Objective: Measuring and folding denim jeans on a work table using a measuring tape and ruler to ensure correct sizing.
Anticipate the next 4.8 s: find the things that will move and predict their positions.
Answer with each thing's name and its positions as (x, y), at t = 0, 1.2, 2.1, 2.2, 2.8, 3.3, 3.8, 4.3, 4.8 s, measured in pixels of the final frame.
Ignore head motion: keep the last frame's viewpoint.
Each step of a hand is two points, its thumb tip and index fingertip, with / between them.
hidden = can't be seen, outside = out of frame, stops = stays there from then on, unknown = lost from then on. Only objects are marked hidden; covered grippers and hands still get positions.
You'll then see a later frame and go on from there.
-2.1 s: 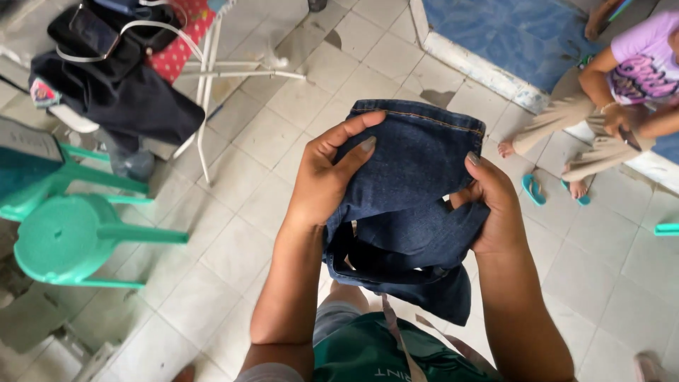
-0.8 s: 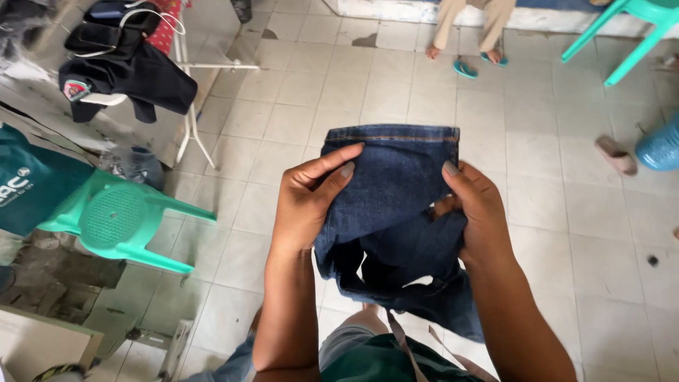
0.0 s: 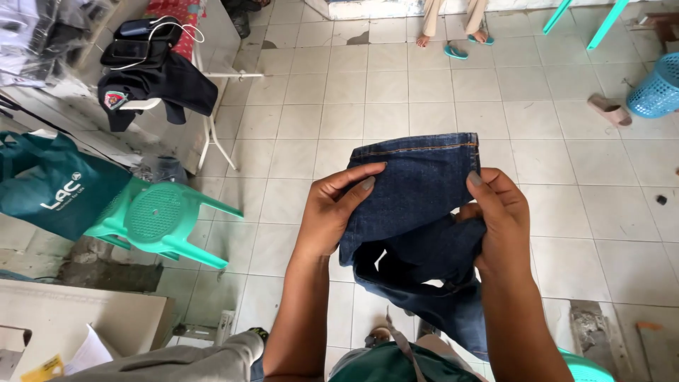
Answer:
dark blue denim jeans: (416, 228) outside outside outside outside outside hidden hidden hidden
left hand: (375, 181)/(379, 163) outside/(408, 368) unknown
right hand: (472, 176)/(466, 180) outside outside outside outside unknown

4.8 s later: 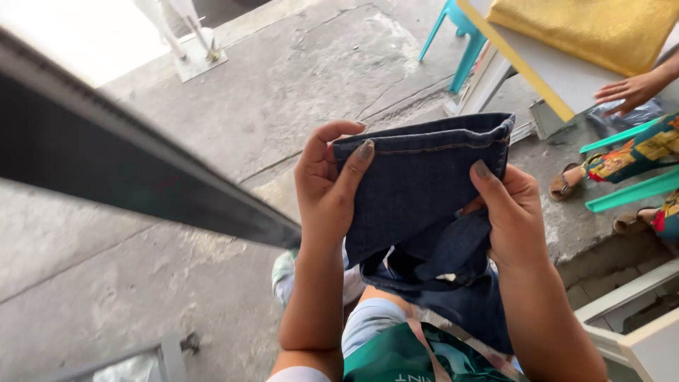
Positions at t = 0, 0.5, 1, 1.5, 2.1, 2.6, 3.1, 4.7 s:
dark blue denim jeans: (424, 218) outside outside outside outside outside outside outside
left hand: (366, 150)/(355, 133) outside outside outside outside outside outside outside
right hand: (473, 160)/(470, 185) outside outside outside outside outside outside outside

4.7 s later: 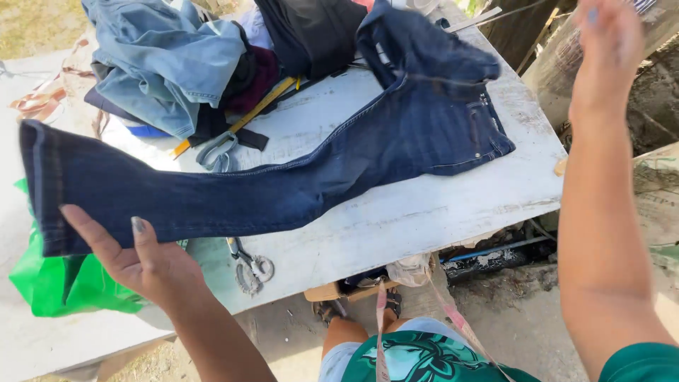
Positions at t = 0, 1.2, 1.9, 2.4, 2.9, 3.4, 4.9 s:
dark blue denim jeans: (339, 159) (438, 135) (453, 152) (445, 168) (416, 190) stops
green shopping bag: (69, 278) (69, 278) (69, 278) (69, 278) (69, 278) (95, 237) (93, 238)
pink measuring tape: (456, 316) (456, 316) (456, 316) (456, 316) (456, 316) (456, 316) (355, 318)
left hand: (140, 221)/(76, 216) (254, 238)/(220, 231) (286, 230)/(271, 230) (283, 226)/(280, 231) (195, 204)/(181, 193) (118, 208)/(48, 178) (286, 245)/(294, 250)
right hand: (565, 59)/(560, 51) (543, 111)/(581, 112) (532, 128)/(530, 119) (398, 181)/(406, 163) (295, 232)/(285, 208) (271, 211)/(268, 195) (319, 275)/(324, 257)

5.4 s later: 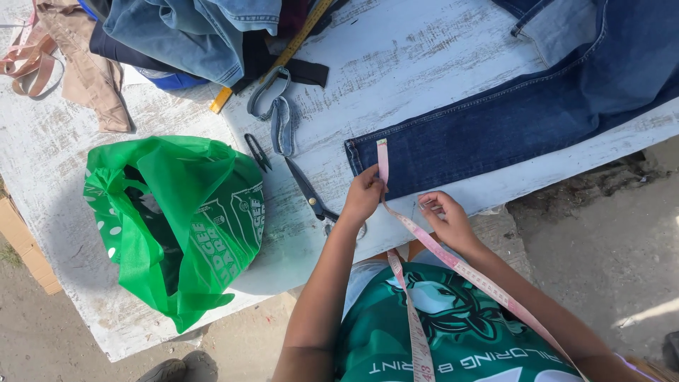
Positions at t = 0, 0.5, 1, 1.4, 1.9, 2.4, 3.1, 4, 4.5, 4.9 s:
dark blue denim jeans: (541, 111) (541, 111) (541, 104) (485, 125) stops
pink measuring tape: (435, 249) (438, 230) (439, 232) (437, 244) (427, 232) (406, 243) (405, 230) (399, 237) (370, 242) (361, 254)
left hand: (379, 180)/(379, 165) (398, 174)/(377, 174) (354, 153)/(353, 156) (351, 149)/(335, 146) (361, 146)/(362, 145) (389, 169)/(392, 171) (398, 171)/(395, 169) (382, 191)/(382, 188) (362, 192)/(365, 194) (365, 196)/(368, 197)
right hand: (421, 208)/(420, 200) (405, 177)/(404, 147) (404, 176)/(416, 141) (386, 184)/(393, 173) (402, 178)/(405, 171) (432, 162)/(433, 157) (414, 174)/(413, 172) (418, 187)/(414, 169) stops

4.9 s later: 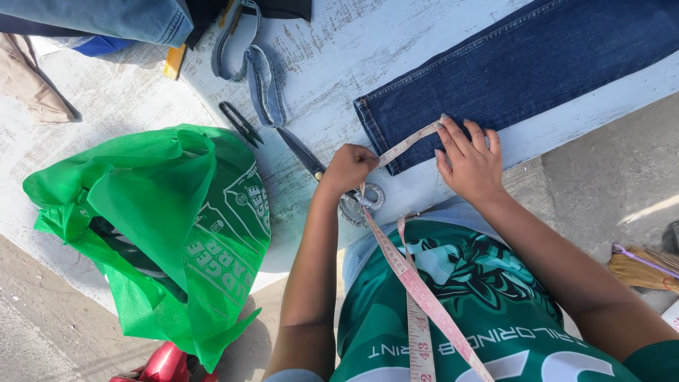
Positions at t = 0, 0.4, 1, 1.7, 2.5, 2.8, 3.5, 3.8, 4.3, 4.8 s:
dark blue denim jeans: (530, 64) (530, 64) (530, 64) (530, 64) (539, 54) (541, 50) (552, 46) (560, 51) (562, 52) (529, 57)
pink measuring tape: (377, 230) (389, 227) (385, 206) (374, 244) (446, 216) (446, 216) (446, 216) (446, 216) (446, 216) (458, 247)
yellow marking crayon: hidden hidden (343, 198) hidden hidden hidden hidden hidden hidden (320, 105)
left hand: (375, 163)/(378, 162) (378, 158)/(380, 157) (370, 174)/(381, 175) (391, 175)/(402, 168) (373, 128)/(370, 136) (365, 132)/(363, 138) (361, 135)/(357, 131) (367, 135)/(354, 132) (384, 90)/(375, 86) (382, 90)/(359, 81)
right hand: (440, 148)/(438, 126) (410, 161)/(401, 147) (405, 151)/(402, 142) (406, 133)/(400, 151) (541, 102)/(568, 99) (572, 59)/(568, 74) (555, 65)/(604, 68) (404, 170)/(393, 156) (393, 182)/(382, 162) (411, 168)/(398, 151)

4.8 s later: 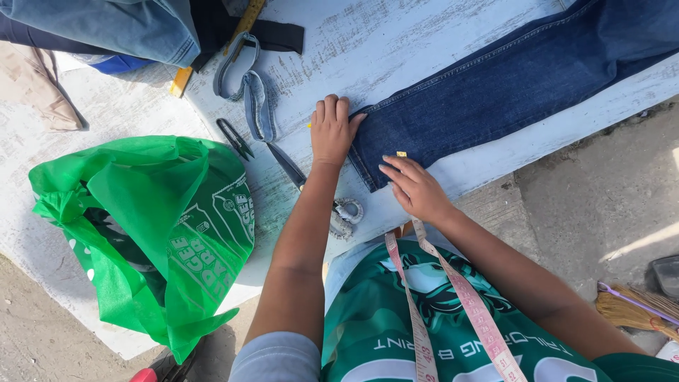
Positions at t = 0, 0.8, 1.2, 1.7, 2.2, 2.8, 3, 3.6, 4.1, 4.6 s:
pink measuring tape: (422, 239) (383, 232) (388, 215) (383, 218) (352, 194) (351, 187) (353, 182) (352, 179) (393, 175) (404, 175)
yellow marking crayon: (310, 125) hidden hidden hidden (299, 186) hidden hidden hidden (399, 114) (403, 115)
left hand: (365, 115)/(345, 106) (375, 154)/(369, 134) (372, 149)/(376, 147) (365, 171)/(367, 158) (340, 171)/(342, 167) (339, 168)/(339, 167) (339, 168)/(340, 168) (339, 168)/(337, 165) (404, 119)/(400, 102) (407, 112)/(403, 107)
right hand: (390, 183)/(378, 168) (395, 147)/(399, 144) (430, 144)/(422, 130) (406, 159)/(401, 139) (405, 161)/(401, 138) stops

